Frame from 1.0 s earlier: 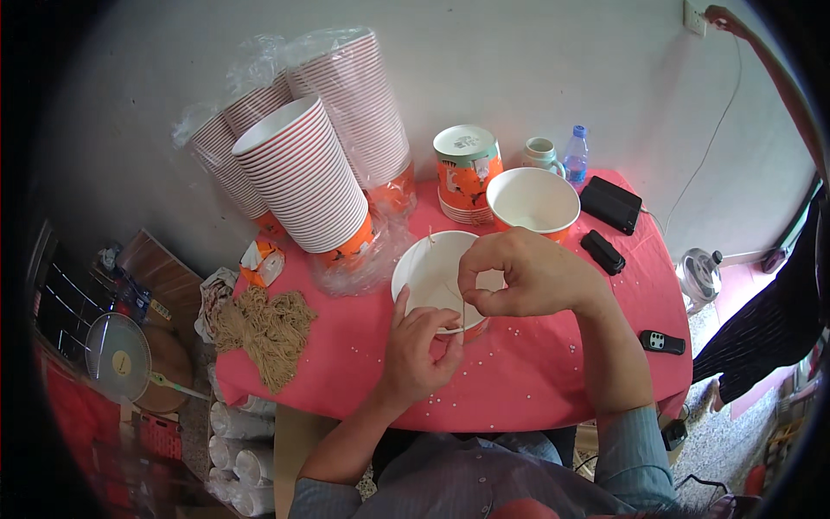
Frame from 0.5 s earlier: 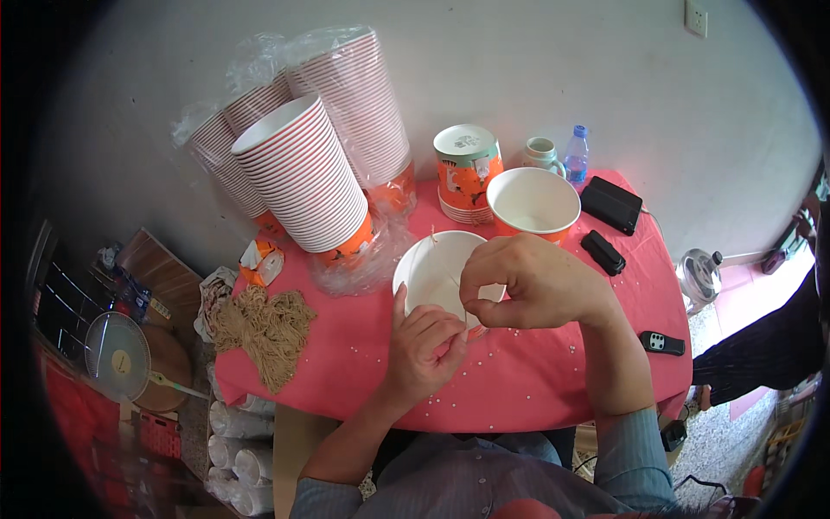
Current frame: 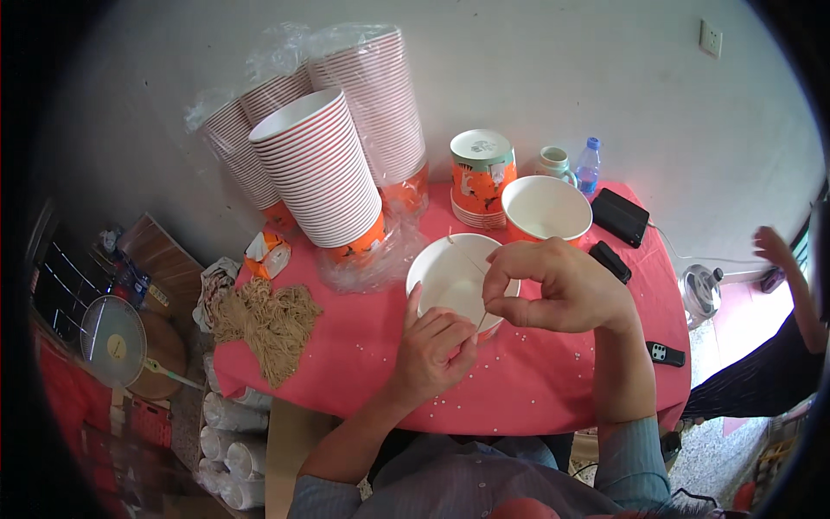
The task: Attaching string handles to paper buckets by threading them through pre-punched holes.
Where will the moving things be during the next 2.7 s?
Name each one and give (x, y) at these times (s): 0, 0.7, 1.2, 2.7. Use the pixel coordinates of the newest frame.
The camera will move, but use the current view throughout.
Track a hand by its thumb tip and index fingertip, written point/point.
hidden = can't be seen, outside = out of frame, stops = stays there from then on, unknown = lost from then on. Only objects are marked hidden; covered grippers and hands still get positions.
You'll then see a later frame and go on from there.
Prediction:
orange paper bucket with string handle: (455, 283) (464, 314) (421, 305) (494, 121)
left hand: (471, 338)/(471, 337) (427, 312)/(421, 303) (369, 260)/(368, 254) (409, 258)/(405, 245)
right hand: (506, 313)/(501, 308) (508, 307)/(505, 296) (480, 331)/(456, 279) (535, 93)/(535, 94)

